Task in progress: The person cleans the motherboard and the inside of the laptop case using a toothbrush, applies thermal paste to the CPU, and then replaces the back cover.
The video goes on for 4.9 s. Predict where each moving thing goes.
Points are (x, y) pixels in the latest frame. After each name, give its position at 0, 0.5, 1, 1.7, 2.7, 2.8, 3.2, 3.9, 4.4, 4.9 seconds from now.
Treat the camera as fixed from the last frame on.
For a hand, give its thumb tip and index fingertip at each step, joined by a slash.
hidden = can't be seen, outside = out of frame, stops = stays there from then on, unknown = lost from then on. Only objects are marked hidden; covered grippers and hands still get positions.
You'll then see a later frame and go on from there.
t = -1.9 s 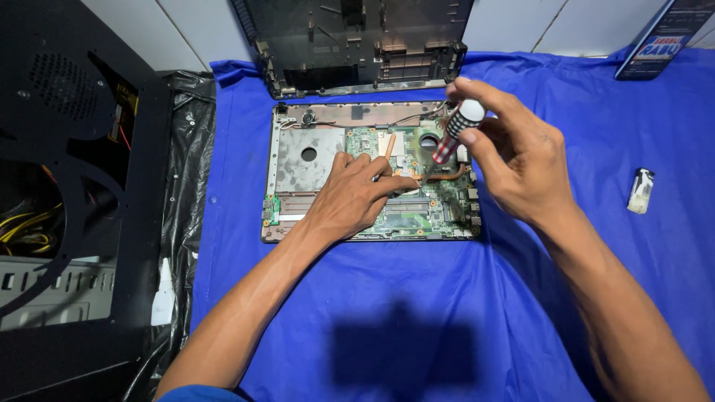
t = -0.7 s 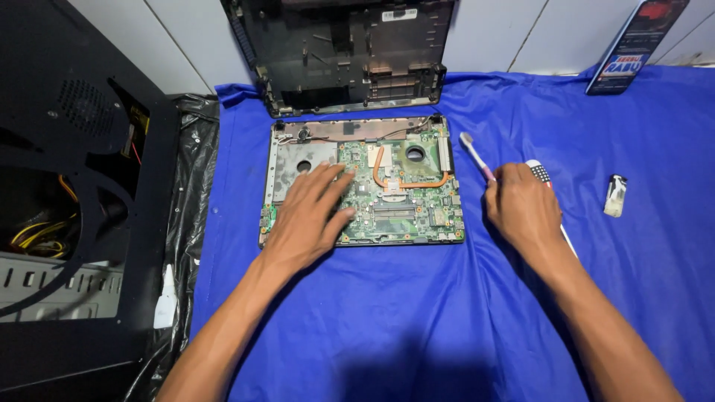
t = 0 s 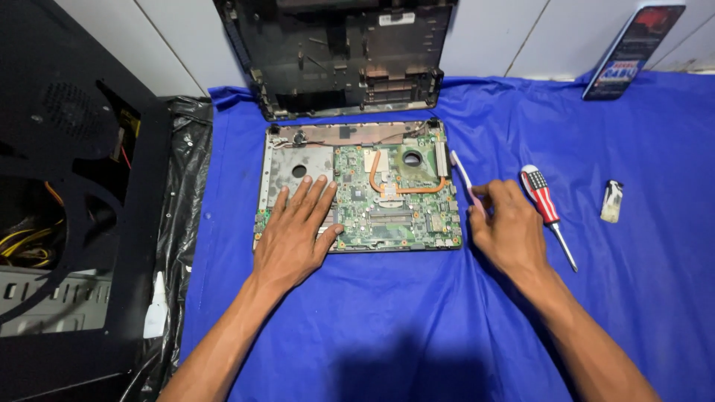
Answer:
pink and white toothbrush: (471, 192) (472, 183) (485, 231) (390, 208) (383, 179) (379, 181) (350, 224) (348, 199) (350, 204) (369, 191)
left hand: (345, 225)/(337, 184) (344, 227)/(336, 185) (340, 230)/(331, 187) (293, 248)/(266, 200) (306, 262)/(255, 200) stops
right hand: (474, 210)/(476, 192) (478, 196)/(479, 188) (493, 239)/(484, 223) (403, 213)/(401, 209) (394, 184)/(391, 177) (398, 195)/(389, 188) (356, 277)/(349, 239) (351, 240)/(352, 213) (347, 246)/(352, 232) (374, 234)/(370, 204)

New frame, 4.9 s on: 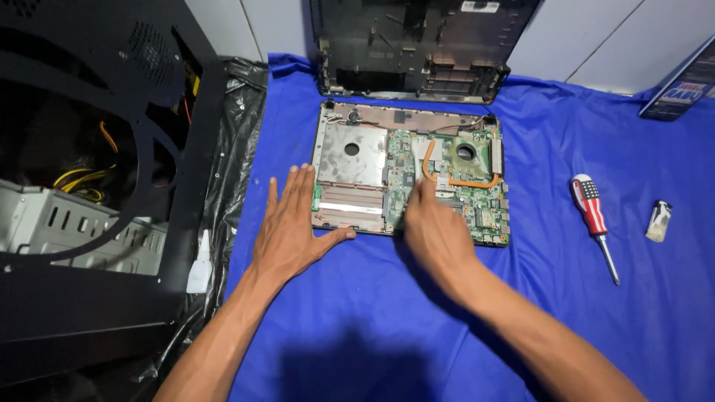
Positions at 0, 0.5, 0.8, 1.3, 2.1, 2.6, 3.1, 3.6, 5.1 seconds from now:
pink and white toothbrush: (421, 174) (474, 198) (450, 206) (472, 201) (531, 232) (527, 245) (549, 210) (549, 195) (560, 194)
black laptop back cover: (417, 39) (417, 39) (417, 39) (417, 39) (417, 39) (417, 39) (417, 39) (417, 39) (408, 157)
left hand: (358, 234)/(314, 168) (354, 233)/(312, 167) (355, 237)/(312, 169) (353, 236)/(312, 170) (348, 237)/(307, 170) (347, 237)/(307, 170) (347, 236)/(306, 170) (297, 165)/(274, 125) (307, 176)/(304, 134)
right hand: (422, 216)/(421, 186) (489, 210)/(482, 200) (457, 203)/(461, 204) (481, 195)/(490, 195) (537, 226)/(539, 224) (531, 244)/(541, 241) (565, 203)/(576, 206) (553, 222)/(561, 198) (500, 235)/(486, 206)

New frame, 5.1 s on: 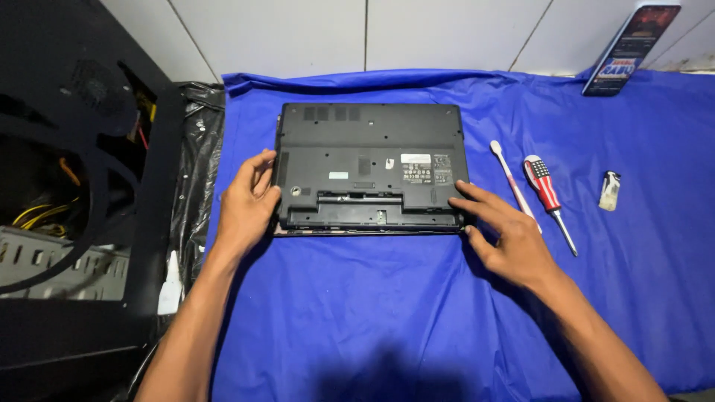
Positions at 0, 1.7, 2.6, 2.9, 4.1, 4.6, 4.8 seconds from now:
black laptop back cover: (370, 165) (434, 165) (376, 172) (375, 171) (377, 143) hidden hidden
red Acer laptop: (369, 179) (369, 179) (369, 179) (369, 179) (370, 149) (508, 91) (472, 108)
left hand: (277, 195)/(270, 155) (311, 5)/(216, 57) (302, 167)/(281, 157) (300, 162)/(274, 157) (316, 106)/(297, 121) (366, 134)/(338, 141) (327, 132)/(301, 120)

